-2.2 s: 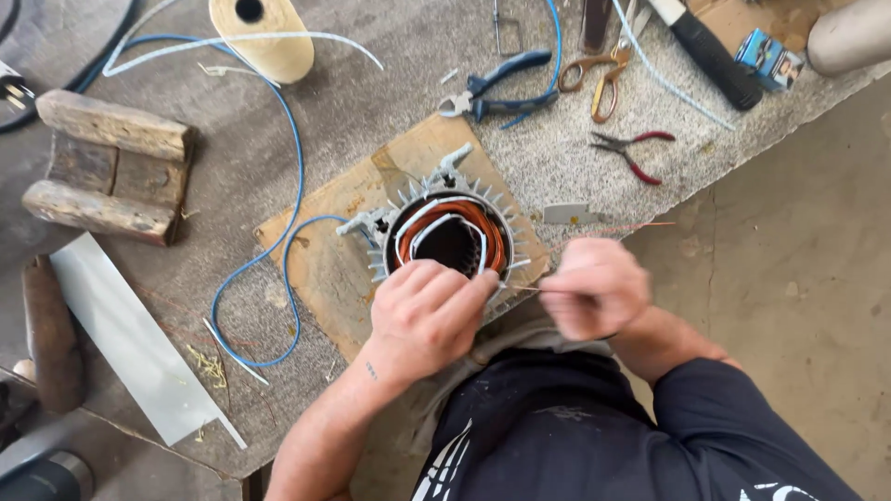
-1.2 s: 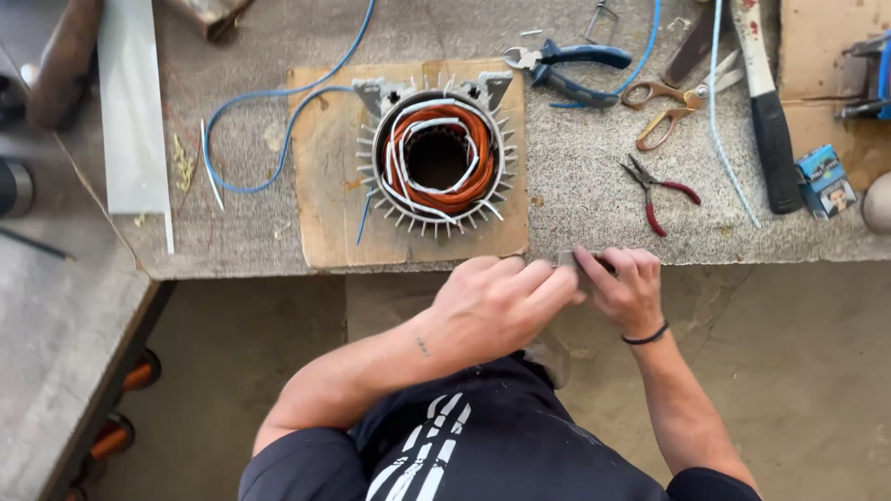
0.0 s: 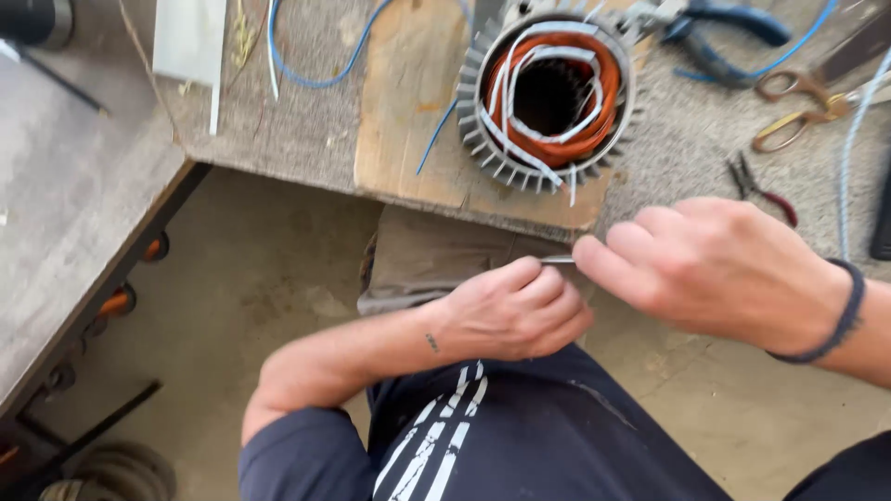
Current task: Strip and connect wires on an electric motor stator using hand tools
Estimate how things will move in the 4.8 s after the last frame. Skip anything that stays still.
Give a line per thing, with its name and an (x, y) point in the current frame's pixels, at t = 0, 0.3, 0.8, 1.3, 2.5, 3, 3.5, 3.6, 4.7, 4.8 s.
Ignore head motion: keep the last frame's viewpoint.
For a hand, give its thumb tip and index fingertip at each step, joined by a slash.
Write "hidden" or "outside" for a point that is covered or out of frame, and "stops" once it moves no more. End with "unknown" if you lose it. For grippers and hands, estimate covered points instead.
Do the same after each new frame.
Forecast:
small flat metal scraper blade: (560, 259) (561, 242) (562, 214) (578, 203) (605, 237) (561, 200) (556, 207) (589, 243) (559, 246) (579, 211)
copper lead wire with short white sleeve: (572, 209) (576, 210) (573, 245) (566, 233) (558, 236) (541, 238) (536, 237) (536, 235) (556, 221) (557, 223)
left hand: (580, 306)/(560, 313) (571, 300)/(554, 313) (566, 297)/(553, 312) (571, 330)/(556, 325) (563, 326)/(540, 338) (558, 326)/(537, 338) (548, 327)/(525, 336) (536, 322)/(517, 334) (530, 296)/(508, 319) (533, 292)/(513, 316)
right hand: (610, 246)/(620, 261) (620, 236)/(627, 272) (619, 209)/(631, 232) (602, 208)/(600, 200) (606, 232)/(589, 233) (554, 204)/(558, 197) (556, 207)/(557, 211) (572, 250)/(576, 240) (538, 245)/(543, 251) (556, 215)/(562, 229)

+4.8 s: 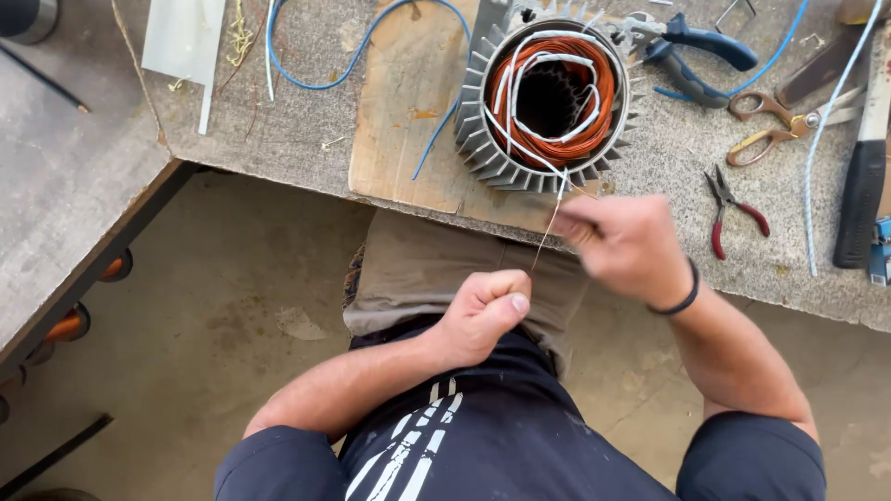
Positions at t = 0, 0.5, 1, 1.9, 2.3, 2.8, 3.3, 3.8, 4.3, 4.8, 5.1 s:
small flat metal scraper blade: (571, 217) (554, 232) (570, 207) (583, 252) (578, 237) (565, 211) (559, 211) (588, 200) (633, 184) stops
blue-handled cutting pliers: (682, 49) (682, 49) (682, 49) (682, 49) (682, 49) (682, 49) (682, 49) (682, 49) (682, 49) (621, 238) (576, 260)
copper lead wire with short white sleeve: (547, 231) (546, 228) (571, 225) (570, 222) (554, 243) (548, 241) (547, 244) (547, 233) (547, 233) (550, 233) (551, 227)
left hand: (529, 295)/(508, 321) (525, 302)/(504, 323) (527, 300)/(520, 317) (544, 323)/(517, 314) (548, 324)/(519, 327) (532, 318)/(508, 322) (533, 320)/(505, 325) (537, 324)/(523, 320) (462, 246)/(492, 236) (535, 255)/(520, 281) (534, 253)/(508, 279)
right hand: (551, 219)/(556, 233) (539, 229)/(543, 240) (573, 200)/(607, 214) (584, 266)/(629, 260) (566, 242)/(556, 233) (564, 212)/(544, 208) (567, 210)/(553, 216) (596, 218)/(600, 188) (658, 92)/(704, 16) (597, 289)/(583, 251) (593, 286)/(564, 241)

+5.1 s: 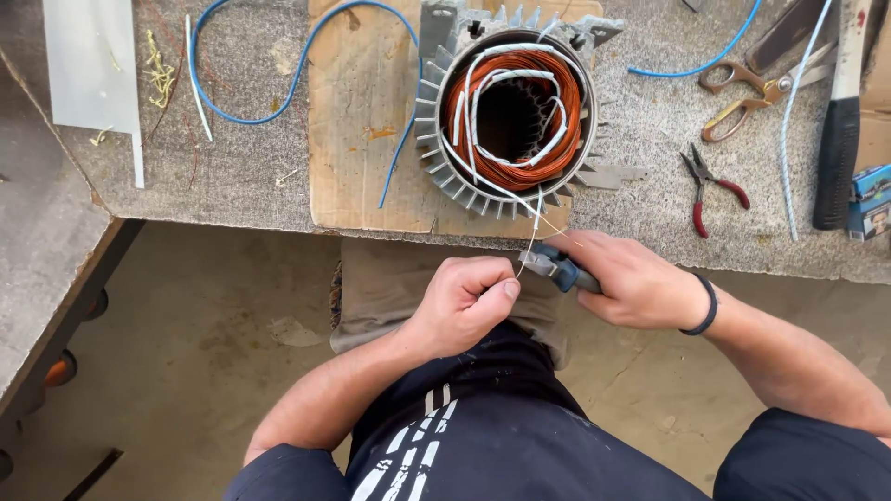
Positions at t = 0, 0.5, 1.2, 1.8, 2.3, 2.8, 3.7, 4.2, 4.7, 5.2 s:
small flat metal scraper blade: (607, 175) (607, 175) (607, 175) hidden hidden (601, 166) (579, 50) outside outside (532, 9)
blue-handled cutting pliers: (561, 269) (559, 276) (571, 234) (648, 123) stops
left hand: (517, 280)/(494, 309) (514, 281)/(484, 309) (409, 233)/(403, 245) (200, 110)/(199, 99) (221, 86)/(240, 70) outside outside outside outside outside
right hand: (581, 291)/(547, 248) (579, 293)/(537, 258) (603, 241)/(582, 205) (630, 155)/(652, 125) (651, 155)/(652, 153) (650, 149)/(651, 144) (605, 37)/(610, 25) outside outside outside

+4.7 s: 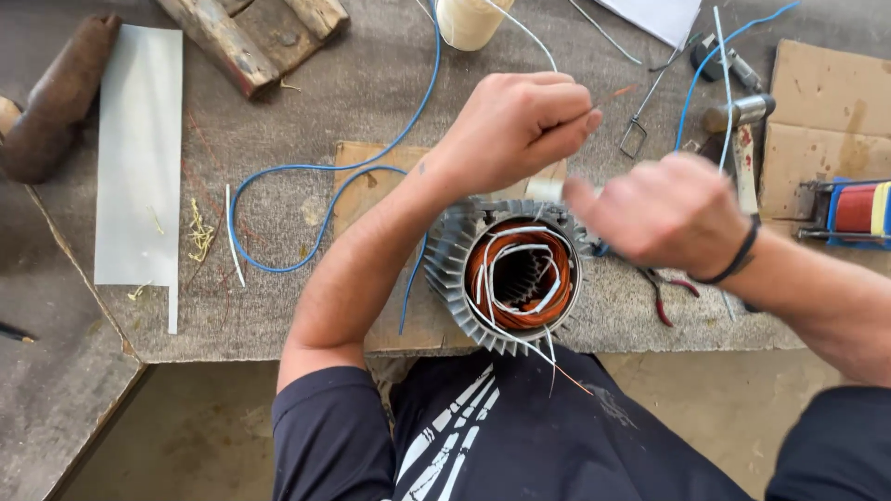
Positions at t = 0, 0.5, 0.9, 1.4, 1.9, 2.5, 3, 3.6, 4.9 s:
small flat metal scraper blade: (550, 189) (539, 199) (539, 200) (539, 208) (568, 165) (557, 189) (549, 202) (558, 186) (532, 191)
copper lead wire with short white sleeve: (551, 178) (551, 179) (549, 185) hidden hidden (548, 167) (539, 174) (528, 182) (552, 161)
left hand: (597, 118)/(549, 132) (597, 116)/(554, 130) (593, 117)/(548, 129) (589, 114)/(556, 129) (592, 114)/(563, 126) (577, 104)/(549, 121) (575, 105)/(552, 123) (576, 103)/(548, 117) (590, 94)/(544, 114)
right hand: (575, 183)/(582, 189) (571, 182)/(571, 193) (570, 192)/(576, 205) (575, 200)/(594, 241) (595, 145)/(604, 160) (552, 161)/(558, 164) (541, 187)/(559, 175) (555, 155)/(582, 160) (563, 184)/(542, 186)

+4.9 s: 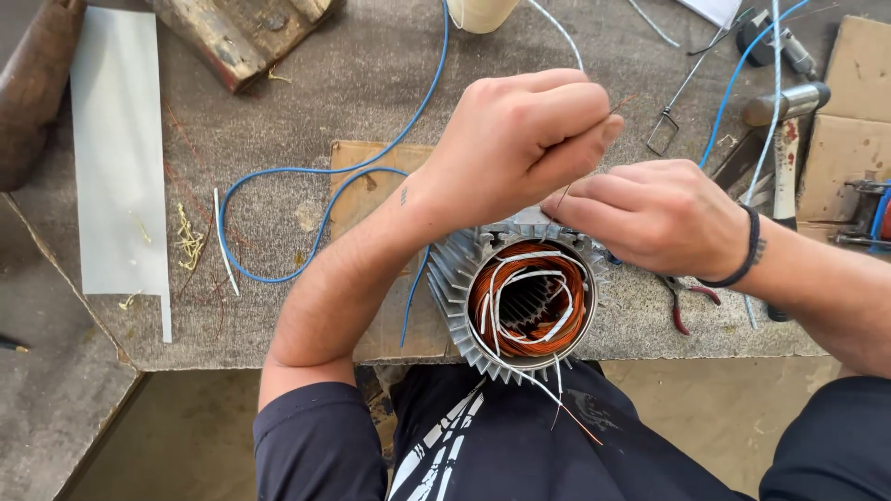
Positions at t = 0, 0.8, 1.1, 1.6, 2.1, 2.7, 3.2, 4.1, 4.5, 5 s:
small flat metal scraper blade: (540, 216) (563, 196) (543, 220) (553, 201) (564, 180) (584, 199) (568, 172) (564, 212) (547, 233) (552, 232)
copper lead wire with short white sleeve: (562, 198) (568, 207) (565, 195) (549, 201) (569, 168) (572, 177) (575, 186) (572, 193) (564, 193) (565, 198)
left hand: (612, 123)/(556, 142) (610, 129)/(554, 145) (607, 124)/(555, 139) (574, 109)/(532, 126) (588, 82)/(553, 104) (588, 91)/(548, 110) (622, 129)/(571, 134) (605, 120)/(548, 134) stops
right hand: (575, 209)/(551, 209) (599, 190)/(579, 184) (572, 213)/(557, 210) (640, 229)/(602, 197) (624, 196)/(628, 228) (625, 183)/(640, 222) (577, 142)/(571, 144) (567, 181)/(548, 188) (549, 204)/(527, 203) (545, 210)/(534, 202)

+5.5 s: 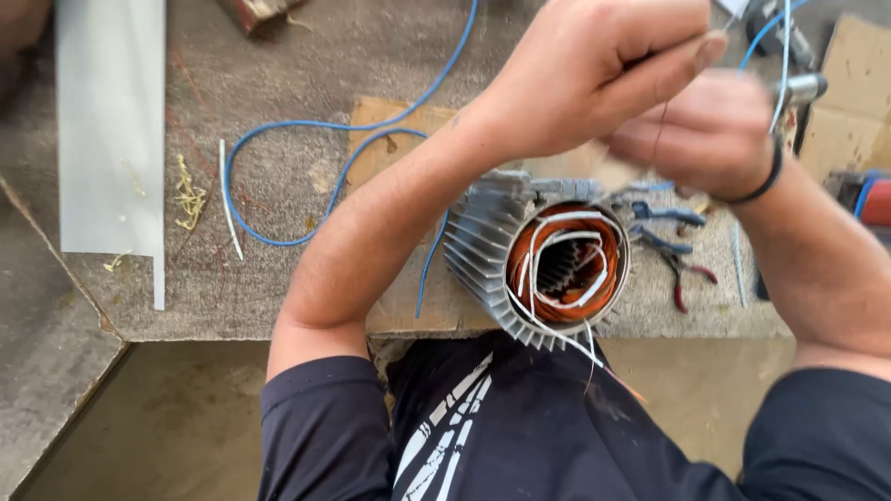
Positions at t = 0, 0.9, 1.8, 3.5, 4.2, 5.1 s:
small flat metal scraper blade: (614, 173) (647, 128) (647, 128) (647, 128) (647, 128) hidden
blue-handled cutting pliers: (651, 225) (646, 216) (715, 137) (708, 141) (671, 149) (733, 159)
copper lead wire with short white sleeve: (659, 134) (597, 103) (620, 96) (606, 158) hidden (539, 147)
left hand: (714, 48)/(638, 71) (651, 0)/(585, 45) (700, 13)/(619, 51) unknown
right hand: (623, 140)/(607, 142) (642, 209)/(640, 192) (732, 165)/(711, 102) (676, 161)/(706, 131) (625, 154)/(650, 118) (690, 147)/(670, 111)

